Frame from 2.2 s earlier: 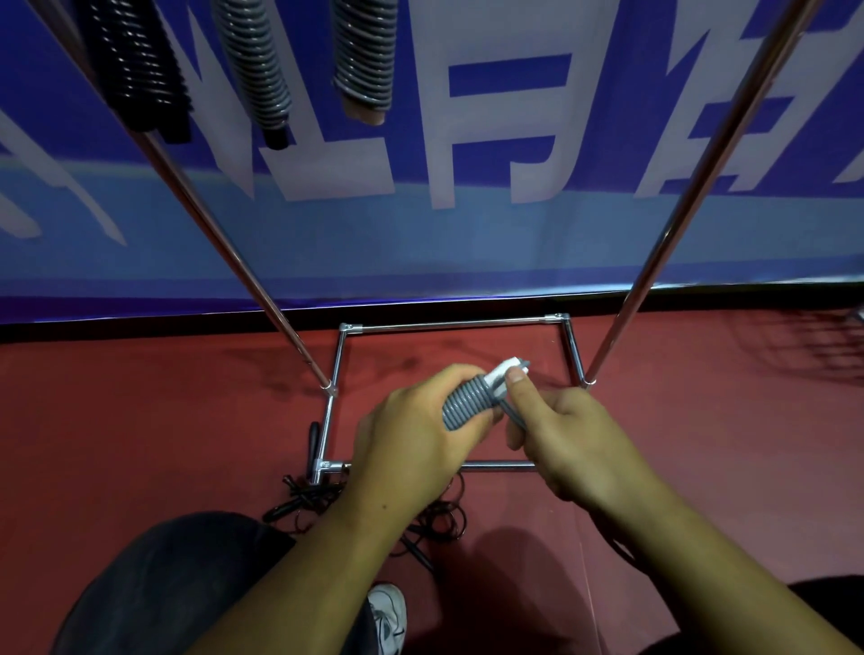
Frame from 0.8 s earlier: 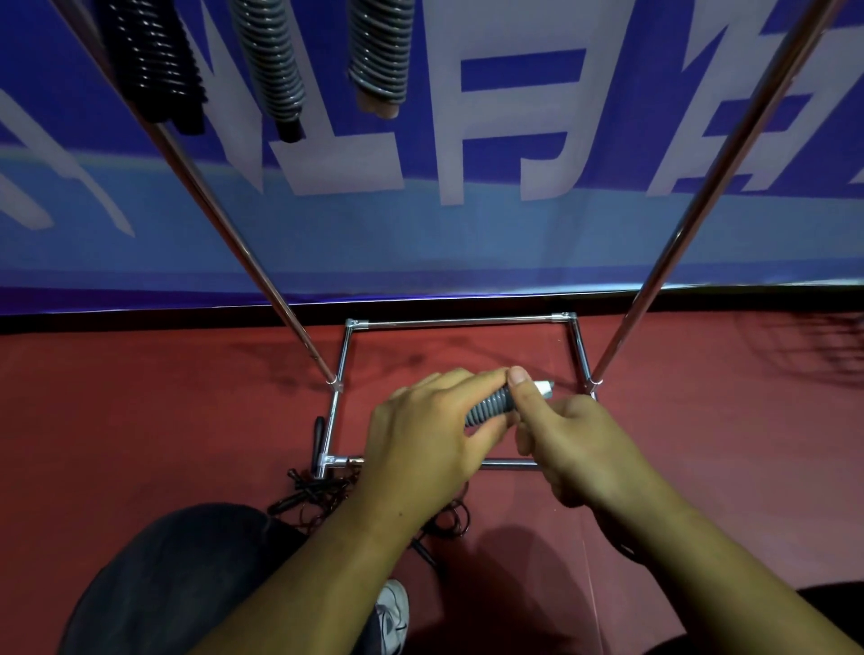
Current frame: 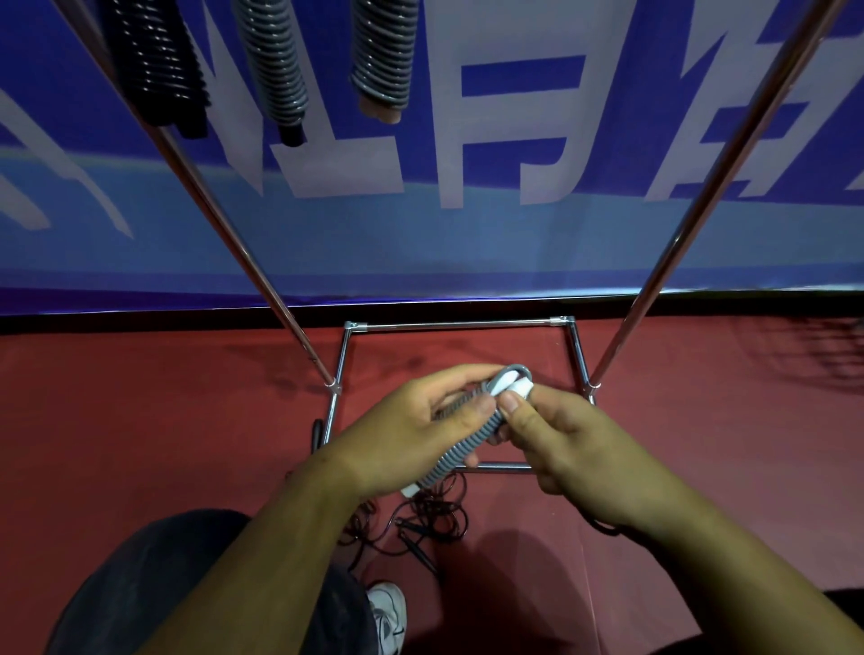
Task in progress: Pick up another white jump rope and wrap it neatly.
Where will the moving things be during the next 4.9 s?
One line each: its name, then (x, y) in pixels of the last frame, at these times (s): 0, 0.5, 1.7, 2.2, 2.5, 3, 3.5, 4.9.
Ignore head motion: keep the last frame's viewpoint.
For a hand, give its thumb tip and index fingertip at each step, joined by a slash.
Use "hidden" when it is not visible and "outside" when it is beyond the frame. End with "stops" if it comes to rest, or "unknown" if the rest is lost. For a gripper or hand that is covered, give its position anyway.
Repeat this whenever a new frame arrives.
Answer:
white-handled jump rope with gray cord: (467, 435) (458, 396) (466, 441) (454, 411) (455, 410) (470, 411) (472, 435) (483, 422)
left hand: (491, 396)/(516, 369) (504, 399)/(500, 370) (490, 402)/(515, 378) (480, 387)/(479, 368) (482, 388)/(478, 370) (503, 408)/(505, 390) (501, 406)/(505, 379) (508, 432)/(513, 391)
right hand: (500, 395)/(502, 435) (504, 393)/(496, 434) (499, 397)/(510, 444) (482, 428)/(480, 398) (513, 385)/(527, 429) (514, 377)/(508, 393) (518, 377)/(511, 360) (523, 394)/(515, 393)

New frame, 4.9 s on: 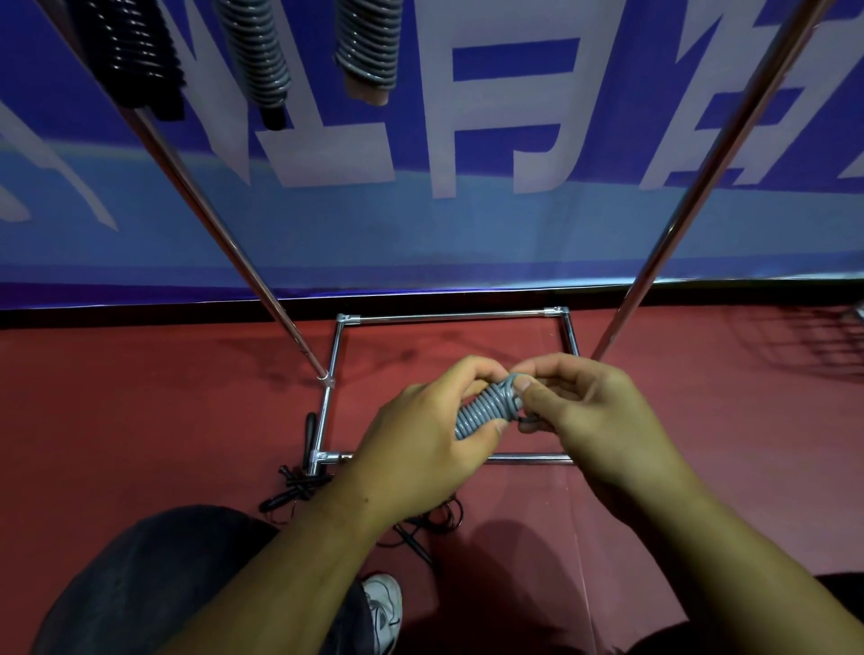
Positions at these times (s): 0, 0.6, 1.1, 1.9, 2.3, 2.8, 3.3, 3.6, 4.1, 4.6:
white-handled jump rope with gray cord: (477, 415) (487, 427) (483, 421) (480, 425) (472, 435) (455, 474) (446, 458) (448, 457) (459, 455) (463, 455)
left hand: (502, 424)/(507, 383) (500, 440)/(511, 390) (495, 433)/(507, 381) (498, 439)/(501, 396) (494, 437)/(496, 401) (498, 414)/(498, 404) (483, 399)/(486, 391) (481, 396)/(484, 387) (488, 389)/(503, 383) (487, 390)/(504, 382)
right hand: (517, 385)/(508, 385) (524, 420)/(517, 416) (515, 405)/(504, 405) (512, 406)/(500, 402) (508, 399)/(493, 390) (500, 390)/(494, 388) (488, 405)/(497, 392) (490, 403)/(489, 401) (504, 395)/(506, 400) (503, 394)/(511, 399)

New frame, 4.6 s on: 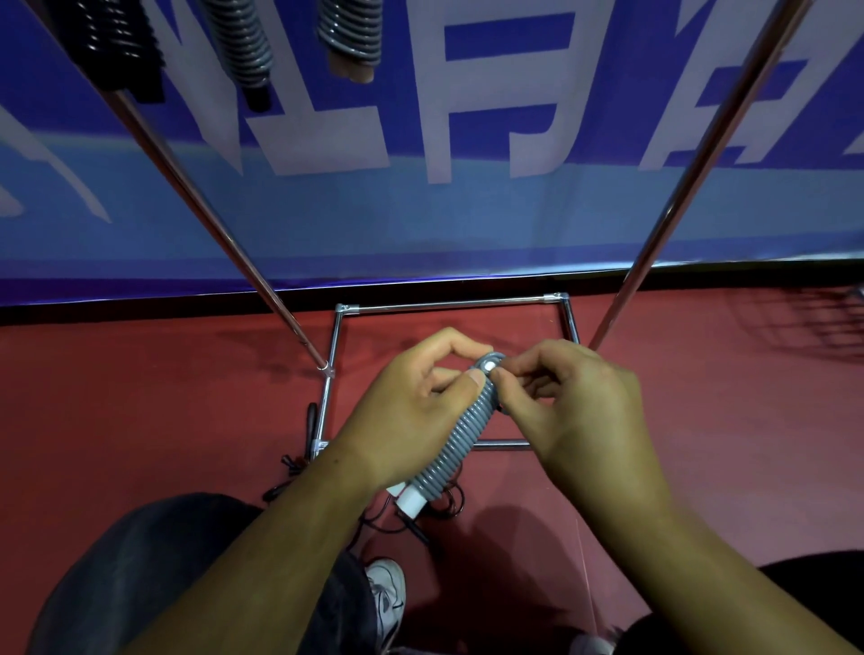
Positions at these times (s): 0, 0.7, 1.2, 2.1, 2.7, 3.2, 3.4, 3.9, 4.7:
white-handled jump rope with gray cord: (456, 439) (461, 441) (468, 447) (476, 416) (475, 456) (471, 459) (469, 458) (449, 475) (448, 506)
left hand: (480, 374)/(497, 366) (488, 379)/(495, 368) (488, 385)/(501, 377) (505, 416)/(508, 379) (498, 441)/(490, 418) (497, 450)/(489, 426) (494, 444)/(489, 424) (495, 429)/(491, 428) (502, 474)/(480, 478)
right hand: (497, 378)/(504, 383) (493, 378)/(504, 380) (500, 378)/(512, 389) (518, 404)/(518, 414) (507, 437)/(511, 440) (512, 433)/(512, 443) (507, 420)/(509, 445) (498, 396)/(508, 441) (474, 443)/(548, 457)

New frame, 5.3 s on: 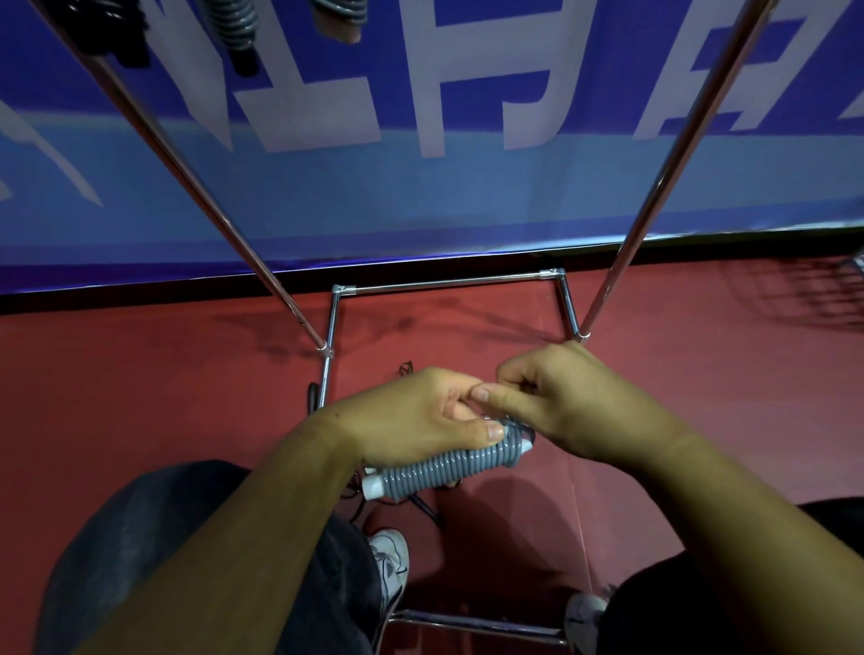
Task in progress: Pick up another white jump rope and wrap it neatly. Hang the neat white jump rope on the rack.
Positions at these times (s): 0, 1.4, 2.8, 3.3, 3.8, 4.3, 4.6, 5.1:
white-handled jump rope with gray cord: (448, 465) (487, 396) outside outside outside outside stops
left hand: (513, 429)/(512, 425) (493, 332)/(498, 308) unknown
right hand: (475, 393)/(540, 415) (494, 324)/(468, 299) unknown

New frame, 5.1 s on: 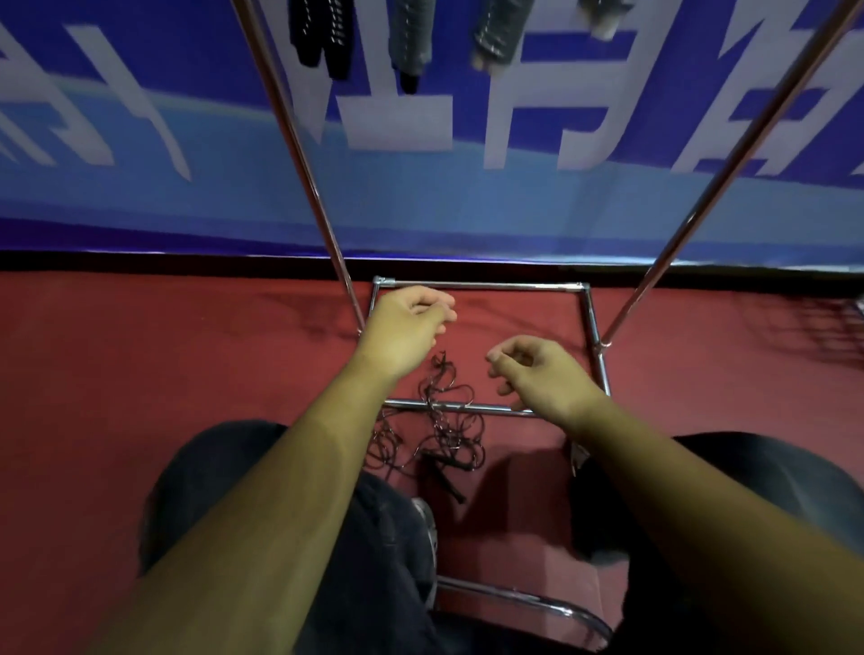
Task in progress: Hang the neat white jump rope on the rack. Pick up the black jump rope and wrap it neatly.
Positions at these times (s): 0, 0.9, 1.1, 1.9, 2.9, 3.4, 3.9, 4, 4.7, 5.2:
black jump rope: (450, 435) (453, 437) (452, 441) (454, 445) (533, 385) (538, 398) (554, 403) (560, 407) (573, 400) (591, 392)
left hand: (441, 309)/(455, 304) (435, 466)/(443, 455) (438, 482)/(450, 457) (463, 465)/(458, 461) (538, 393)/(520, 393) (542, 363)/(550, 378) (511, 363)/(523, 367) (499, 374)/(515, 369) (545, 394)/(563, 386) (548, 400)/(560, 409)
right hand: (490, 352)/(488, 363) (490, 412)/(490, 419) (497, 423)/(498, 431) (502, 430)/(505, 437) (570, 355)/(557, 356) (545, 386)/(537, 378) (595, 365)/(593, 373) (610, 359)/(606, 366) (553, 365)/(563, 378) (588, 343)/(582, 360)

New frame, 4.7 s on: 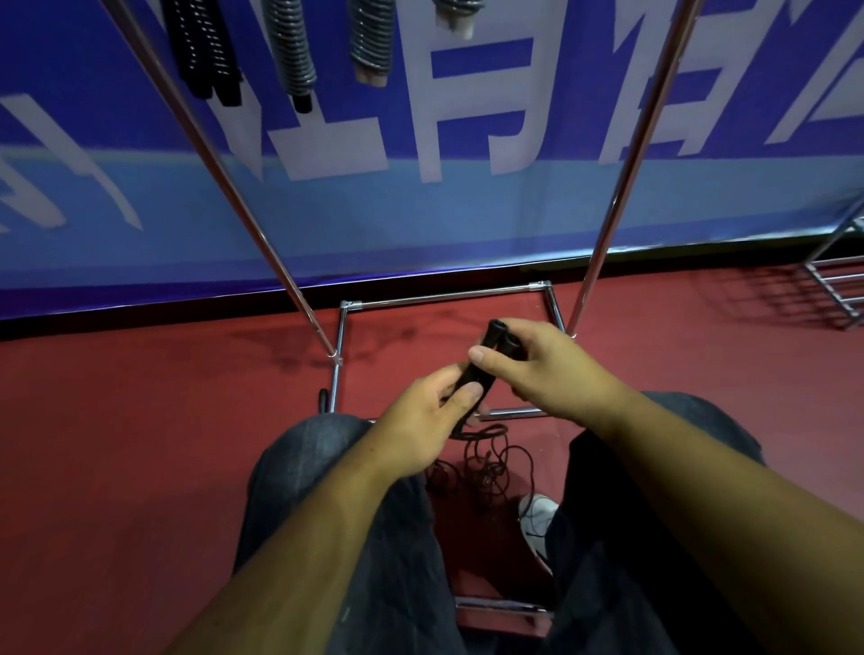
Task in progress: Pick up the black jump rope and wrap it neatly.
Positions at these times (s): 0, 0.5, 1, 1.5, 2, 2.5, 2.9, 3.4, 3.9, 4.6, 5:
black jump rope: (481, 378) (494, 369) (505, 352) (497, 351) (487, 333) (486, 335) (479, 335) (456, 321) (482, 312) (476, 270) (486, 288)
left hand: (472, 382)/(490, 371) (478, 388)/(494, 396) (517, 312)/(517, 348) (506, 315)/(524, 338) (463, 346)/(490, 334) (475, 330)/(507, 317) (461, 298)/(462, 350) (425, 277)/(412, 333) (454, 281)/(447, 348) (431, 248)/(475, 277) (448, 253)/(469, 320)
right hand: (471, 350)/(483, 362) (498, 324)/(499, 342) (491, 353)/(494, 351) (490, 356)/(493, 342) (519, 340)/(503, 274) (519, 330)/(521, 330) (514, 323)/(510, 318) (478, 302)/(515, 335) (529, 249)/(535, 308) (461, 302)/(459, 336) (457, 325)/(466, 354)

